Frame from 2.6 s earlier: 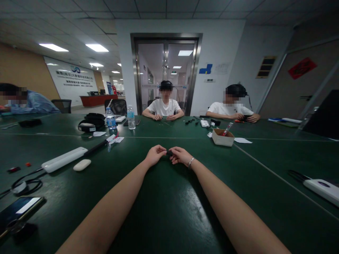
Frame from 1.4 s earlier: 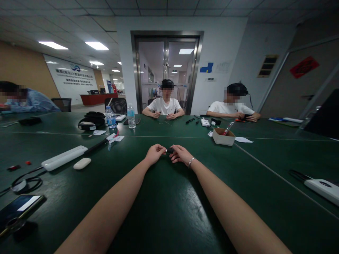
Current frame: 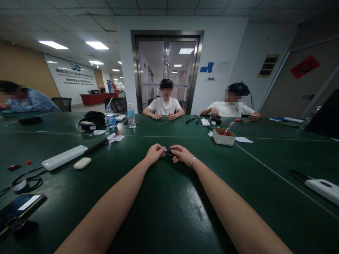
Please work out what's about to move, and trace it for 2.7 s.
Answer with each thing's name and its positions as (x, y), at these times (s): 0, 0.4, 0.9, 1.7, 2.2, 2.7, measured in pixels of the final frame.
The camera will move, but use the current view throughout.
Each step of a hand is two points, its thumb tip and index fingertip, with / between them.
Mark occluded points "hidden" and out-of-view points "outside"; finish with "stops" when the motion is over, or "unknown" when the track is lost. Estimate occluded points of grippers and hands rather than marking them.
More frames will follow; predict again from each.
left hand: (165, 148)/(164, 150) (166, 147)/(165, 150) (167, 149)/(164, 157) (166, 148)/(168, 150) (166, 148)/(169, 150) (166, 149)/(167, 146)

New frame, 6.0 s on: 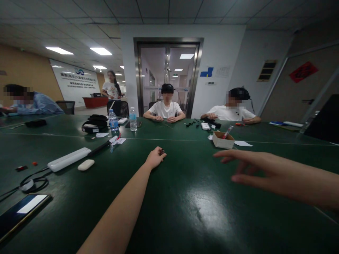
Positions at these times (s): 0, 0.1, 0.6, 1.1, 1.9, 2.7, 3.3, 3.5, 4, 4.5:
small black gadget with a metal end: (161, 152) (161, 152) (163, 152) (167, 152) stops
right hand: (237, 177)/(224, 157) (199, 168)/(189, 160) (164, 155)/(164, 152) (168, 153)/(169, 149) stops

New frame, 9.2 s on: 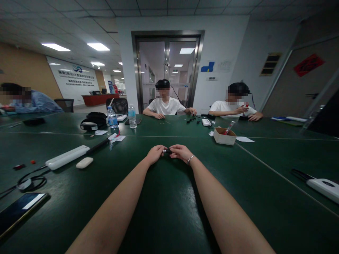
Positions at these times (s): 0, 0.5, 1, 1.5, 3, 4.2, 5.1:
right hand: (170, 150)/(170, 148) (170, 150)/(170, 148) (170, 150)/(170, 148) (170, 150)/(170, 148) (171, 150)/(170, 148) (170, 151)/(170, 143) (171, 151)/(171, 140)

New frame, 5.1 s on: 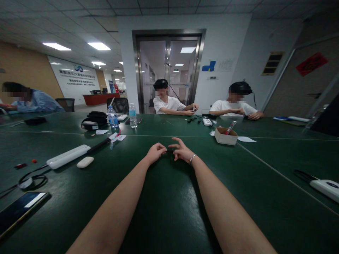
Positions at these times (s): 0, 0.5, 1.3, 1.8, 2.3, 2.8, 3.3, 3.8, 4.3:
right hand: (172, 150)/(172, 140) (171, 147)/(171, 142) (172, 147)/(171, 145) (171, 148)/(170, 146) (172, 150)/(172, 143) (171, 147)/(171, 145) (171, 153)/(170, 149) stops

